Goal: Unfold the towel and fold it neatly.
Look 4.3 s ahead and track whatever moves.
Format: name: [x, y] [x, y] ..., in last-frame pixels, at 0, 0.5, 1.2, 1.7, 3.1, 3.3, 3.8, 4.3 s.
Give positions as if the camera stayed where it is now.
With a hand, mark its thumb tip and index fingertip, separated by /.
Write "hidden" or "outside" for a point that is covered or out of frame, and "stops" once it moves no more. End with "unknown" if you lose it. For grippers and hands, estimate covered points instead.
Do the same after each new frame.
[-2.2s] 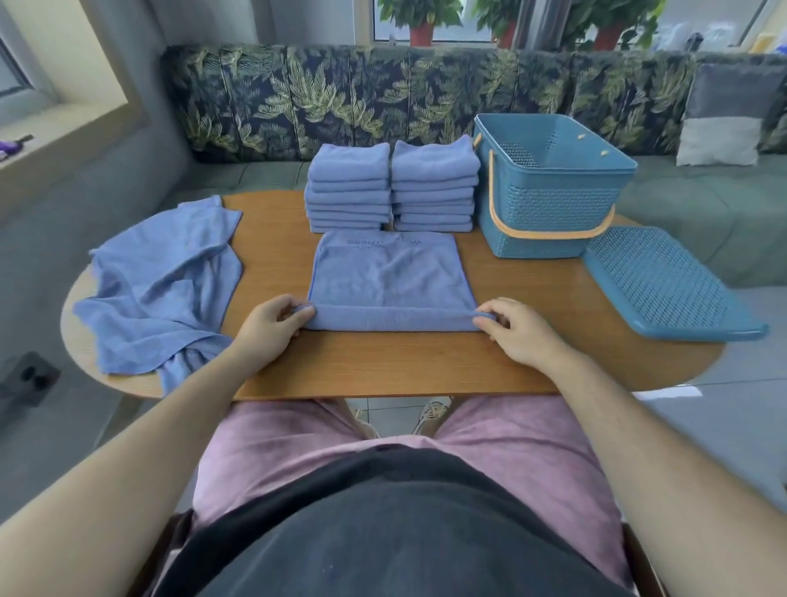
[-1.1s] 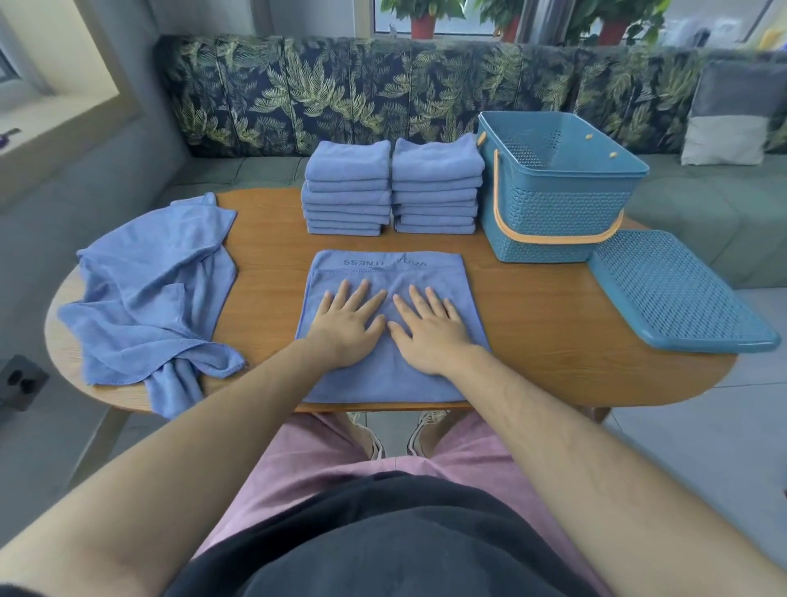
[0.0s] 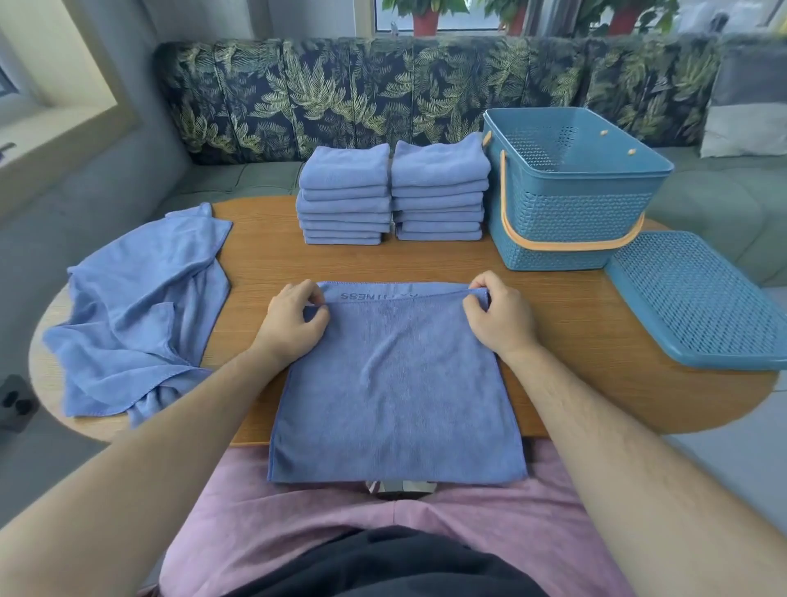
blue towel: [396, 379] [396, 383] [389, 357] [384, 223] [386, 291] [388, 317] [389, 314] [392, 308]
left hand: [321, 310]/[318, 310] [326, 305]/[326, 301] [310, 271]/[303, 272] [274, 129]/[250, 131] [284, 296]/[282, 299] [286, 344]/[282, 346] [301, 270]/[302, 272] [313, 266]/[307, 260]
right hand: [473, 299]/[473, 299] [465, 302]/[463, 300] [472, 272]/[473, 271] [506, 132]/[516, 127] [496, 313]/[492, 305] [497, 352]/[495, 349] [481, 276]/[481, 278] [468, 271]/[473, 266]

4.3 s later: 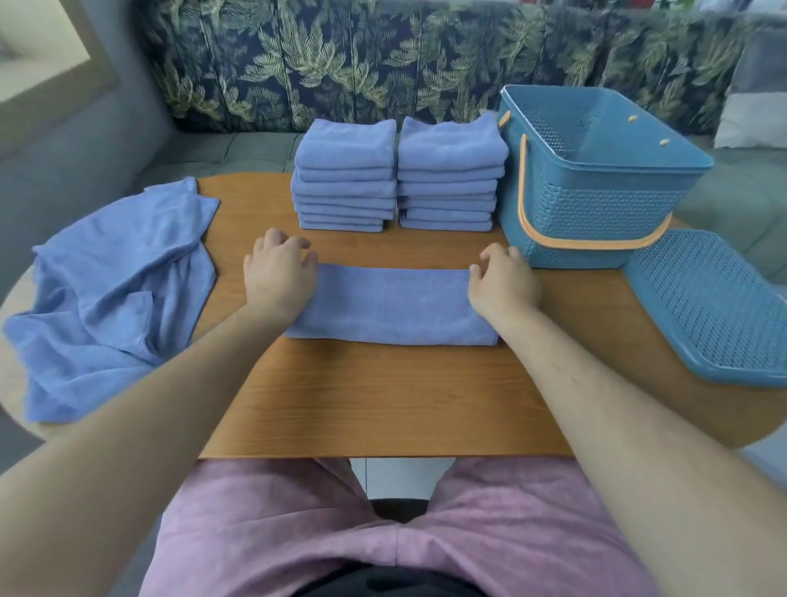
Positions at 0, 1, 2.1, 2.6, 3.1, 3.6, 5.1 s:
blue towel: [393, 304] [395, 294] [393, 296] [390, 312] [390, 331] [387, 338] [351, 179]
left hand: [309, 255]/[302, 248] [342, 293]/[356, 278] [349, 386]/[346, 379] [336, 283]/[338, 286] [345, 246]/[358, 242] [379, 289]/[369, 271] [327, 116]/[331, 103]
right hand: [478, 267]/[483, 261] [364, 314]/[374, 316] [446, 374]/[436, 371] [449, 292]/[439, 294] [427, 272]/[417, 257] [403, 296]/[413, 271] [343, 118]/[346, 93]

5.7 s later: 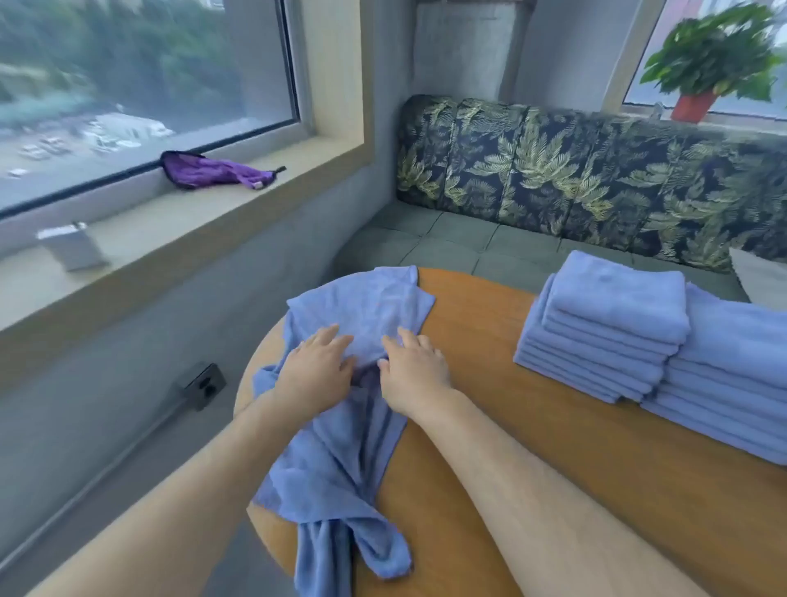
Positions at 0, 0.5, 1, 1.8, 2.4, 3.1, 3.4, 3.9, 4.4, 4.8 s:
blue towel: [342, 388] [334, 400] [343, 391] [622, 363] outside outside outside [656, 566] [638, 559] outside
left hand: [347, 354]/[347, 341] [297, 352]/[289, 355] [310, 275]/[307, 277] [499, 176]/[497, 153] [643, 168]/[636, 132] [615, 268]/[599, 273] [621, 264]/[620, 265] [510, 555]/[502, 550] [592, 578]/[575, 522] outside/[594, 578]
right hand: [383, 359]/[386, 339] [364, 348]/[386, 378] [414, 287]/[409, 299] outside outside outside outside outside outside/[696, 586] outside

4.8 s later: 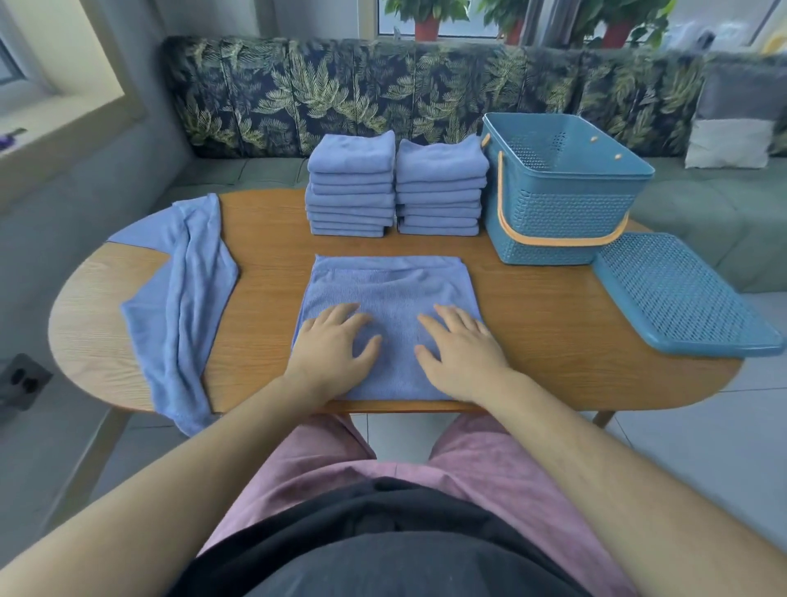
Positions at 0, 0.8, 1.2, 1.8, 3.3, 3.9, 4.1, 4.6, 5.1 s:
blue towel: [391, 326] [394, 367] [394, 367] [393, 370] [389, 175] [388, 162] [389, 206] [391, 315] [390, 295]
left hand: [378, 340]/[371, 318] [335, 301]/[332, 299] [319, 286]/[319, 288] [317, 289]/[324, 286] [231, 54]/[253, 46] [267, 91]/[281, 93] [281, 191]/[288, 189] [299, 306]/[307, 309] [309, 259]/[321, 261]
right hand: [419, 345]/[423, 311] [458, 300]/[459, 296] [465, 288]/[464, 289] [461, 292]/[456, 285] [540, 62]/[532, 46] [505, 103]/[500, 99] [491, 212]/[486, 206] [490, 324]/[487, 319] [463, 260]/[468, 264]

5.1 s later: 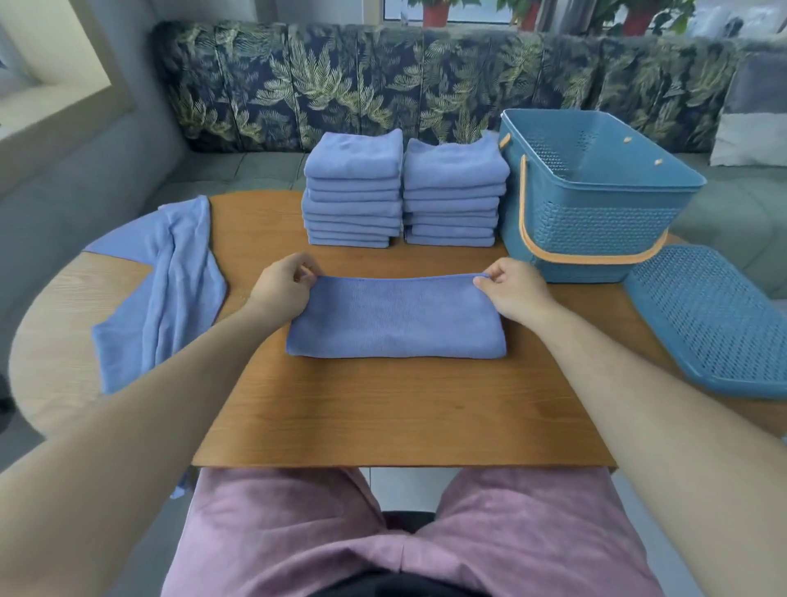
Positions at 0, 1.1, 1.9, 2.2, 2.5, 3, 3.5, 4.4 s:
blue towel: [396, 318] [392, 317] [394, 324] [393, 322] [392, 322] [386, 329] [381, 336] [450, 154]
left hand: [305, 277]/[319, 279] [357, 306]/[367, 280] [359, 404]/[353, 392] [340, 409]/[350, 388] [344, 387]/[343, 384] [325, 297]/[344, 306] [370, 303]/[356, 284] [442, 125]/[435, 103]
right hand: [478, 279]/[483, 283] [402, 310]/[406, 295] [440, 405]/[433, 399] [443, 415]/[430, 396] [443, 391]/[440, 389] [429, 321]/[433, 314] [405, 304]/[409, 284] [488, 123]/[483, 123]

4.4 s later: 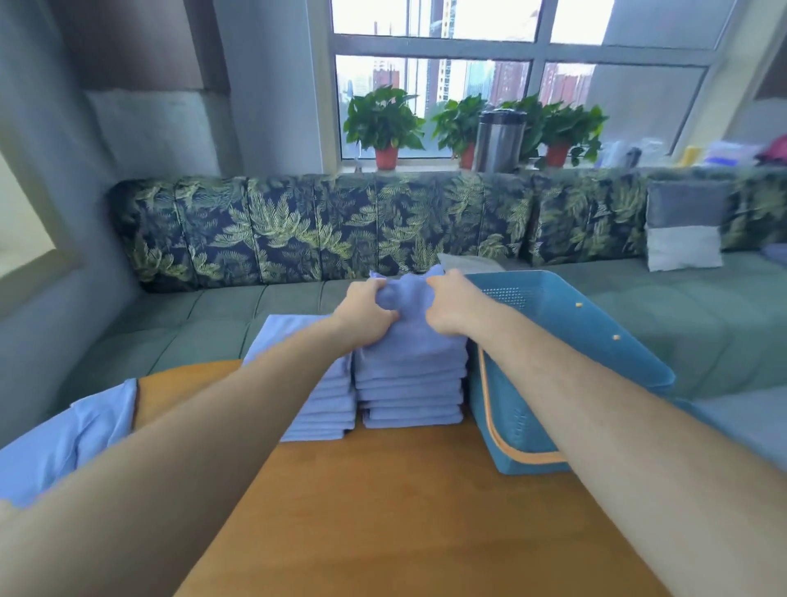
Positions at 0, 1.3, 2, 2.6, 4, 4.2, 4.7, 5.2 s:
blue towel: [407, 310] [430, 319] [430, 319] [430, 319] [430, 319] [430, 319] hidden hidden
blue towel: [68, 443] [68, 443] outside outside [89, 545] [105, 503] [229, 511] outside
left hand: [392, 314]/[383, 286] [66, 517]/[88, 504] [53, 495]/[50, 509] [93, 508]/[103, 495] outside outside outside outside
right hand: [439, 311]/[434, 307] [132, 504]/[127, 461] [96, 489]/[107, 490] [115, 463]/[141, 490] [234, 401]/[243, 402] [302, 356]/[309, 342] [495, 215]/[453, 205] [597, 344]/[521, 310]

